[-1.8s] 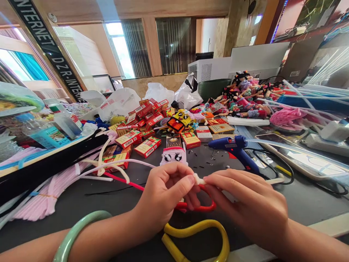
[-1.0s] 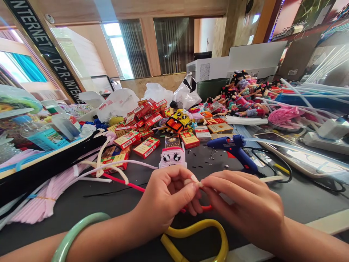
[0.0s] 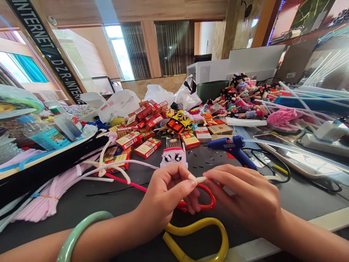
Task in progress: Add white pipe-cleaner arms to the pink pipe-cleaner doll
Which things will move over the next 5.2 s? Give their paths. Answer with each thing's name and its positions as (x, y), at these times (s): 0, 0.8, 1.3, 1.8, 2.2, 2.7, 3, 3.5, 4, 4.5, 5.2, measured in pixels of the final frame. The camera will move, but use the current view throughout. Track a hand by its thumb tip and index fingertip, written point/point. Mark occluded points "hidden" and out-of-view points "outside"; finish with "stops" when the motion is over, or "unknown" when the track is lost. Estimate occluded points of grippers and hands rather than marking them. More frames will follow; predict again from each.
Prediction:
white pipe cleaner arm piece: (200, 179) (213, 180) (213, 185) (214, 189) (215, 191) (208, 186) (208, 183) (211, 194) (213, 196) (210, 194) (209, 183)
left hand: (204, 185)/(191, 187) (209, 189)/(195, 191) (218, 205)/(205, 209) (224, 205)/(208, 212) (237, 211)/(217, 218) (215, 195)/(201, 209) (213, 193)/(201, 208) (222, 208)/(206, 212) (222, 207)/(209, 213) (221, 204)/(215, 208) (219, 188)/(211, 197)
right hand: (209, 177)/(205, 182) (239, 178)/(230, 176) (236, 176)/(235, 186) (222, 188)/(237, 210) (215, 209)/(225, 223) (207, 207)/(215, 213) (204, 201)/(205, 193) (206, 198)/(200, 202) (208, 198)/(212, 201) (209, 190)/(214, 195) (214, 186)/(217, 190)

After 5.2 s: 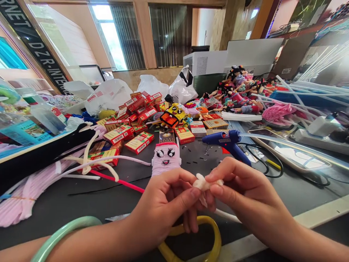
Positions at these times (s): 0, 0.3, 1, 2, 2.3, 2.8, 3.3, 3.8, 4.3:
white pipe cleaner arm piece: (202, 183) (200, 184) (199, 186) (200, 189) (201, 190) (201, 194) (201, 192) (199, 187) (200, 188)
left hand: (213, 190)/(204, 197) (206, 191)/(201, 194) (195, 195)/(204, 201) (203, 200)/(202, 204) (205, 202)/(199, 210) (206, 206)/(198, 216) (208, 205)/(199, 212) (208, 201)/(204, 198) (203, 198)/(202, 204)
right hand: (207, 188)/(210, 191) (200, 192)/(207, 195) (201, 194)/(210, 197) (198, 195)/(206, 196) (198, 193)/(205, 195) (199, 198)/(207, 200) (201, 197)/(210, 200) (201, 195)/(211, 200) (203, 195)/(207, 199)

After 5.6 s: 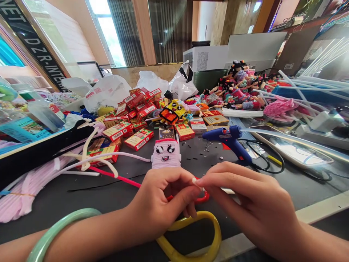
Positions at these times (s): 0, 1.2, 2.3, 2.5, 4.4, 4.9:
white pipe cleaner arm piece: (196, 182) (202, 172) (187, 160) (186, 159) (149, 116) (115, 86)
red and yellow handled scissors: (184, 220) (184, 220) (184, 220) (184, 220) (235, 157) (244, 155)
left hand: (202, 189)/(202, 199) (203, 178)/(195, 187) (199, 175)/(188, 185) (198, 171)/(186, 181) (166, 127)/(156, 139) unknown
right hand: (210, 185)/(194, 191) (207, 181)/(196, 177) (211, 184)/(215, 196) (191, 231)/(191, 213) (225, 202)/(233, 166) (225, 195)/(240, 165)

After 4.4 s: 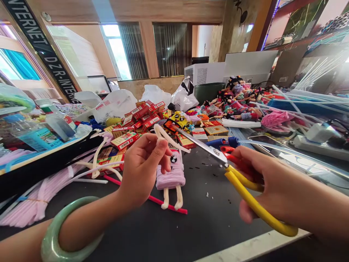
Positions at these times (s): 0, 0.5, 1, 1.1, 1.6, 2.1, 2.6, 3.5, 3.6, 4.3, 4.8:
white pipe cleaner arm piece: (160, 132) (144, 117) (166, 126) (165, 123) (164, 122) (168, 123) (166, 126) (145, 106) (147, 103) (177, 149) (190, 168)
long white pipe cleaner offcut: hidden hidden hidden hidden hidden hidden hidden (133, 191) (121, 193) (130, 196) (130, 196)
red and yellow handled scissors: (232, 166) (239, 164) (233, 166) (232, 166) (229, 171) (227, 174) (225, 173) (218, 174) (213, 180) (207, 198) (200, 211)
left hand: (173, 140)/(164, 150) (162, 124)/(149, 137) (172, 130)/(164, 140) (170, 130)/(162, 136) (170, 135)/(159, 132) (173, 139)/(160, 135) (174, 135)/(164, 136) (156, 109)/(139, 120) (156, 107)/(141, 119) (170, 145)/(164, 151) (189, 163)/(180, 162)
right hand: (225, 209)/(232, 175) (224, 201)/(237, 173) (220, 202)/(230, 175) (219, 205)/(230, 175) (223, 206)/(224, 177) (213, 207)/(227, 188) (214, 199)/(226, 198) (215, 210)/(210, 171) (215, 209)/(211, 177) (223, 217)/(211, 198) (223, 234)/(198, 200)

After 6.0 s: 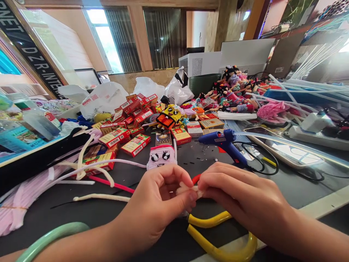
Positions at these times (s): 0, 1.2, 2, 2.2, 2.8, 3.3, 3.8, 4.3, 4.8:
white pipe cleaner arm piece: (189, 191) (194, 180) (198, 184) (198, 188) (198, 191) (199, 200) (197, 192) (195, 179) (194, 186)
left hand: (215, 196)/(192, 190) (194, 185)/(195, 179) (208, 186)/(198, 192) (203, 193)/(196, 198) (203, 196)/(193, 205) (215, 213)/(192, 209) (203, 194)/(196, 209) (197, 178)/(192, 196) (208, 190)/(199, 200)
right hand: (204, 184)/(201, 199) (207, 174)/(208, 188) (209, 184)/(201, 194) (206, 181)/(201, 194) (205, 184)/(203, 198) (212, 202)/(206, 213) (200, 188)/(205, 207) (200, 179)/(201, 193) (196, 186)/(195, 204)

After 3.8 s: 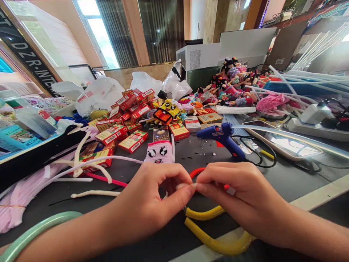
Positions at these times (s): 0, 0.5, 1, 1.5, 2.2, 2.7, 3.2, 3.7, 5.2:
white pipe cleaner arm piece: (193, 186) (191, 174) (190, 181) (190, 169) (188, 177) (177, 156) (161, 142) (153, 134) (144, 140)
blue hot glue gun: (222, 135) (222, 135) (222, 135) (222, 135) (222, 135) (222, 135) (222, 135) (216, 137) (206, 170)
left hand: (198, 188)/(192, 203) (192, 172)/(188, 190) (203, 184)/(195, 194) (192, 166)/(193, 187) (191, 176)/(194, 195) (180, 159)/(176, 167) (166, 143)/(159, 148) (154, 135)/(146, 142) (151, 134)/(139, 144)
right hand: (196, 183)/(201, 201) (196, 173)/(197, 187) (192, 181)/(191, 198) (194, 183)/(193, 183) (197, 175)/(192, 185) (208, 161)/(206, 162) (225, 155)/(247, 160) (217, 148)/(222, 151) (206, 172)/(198, 169)

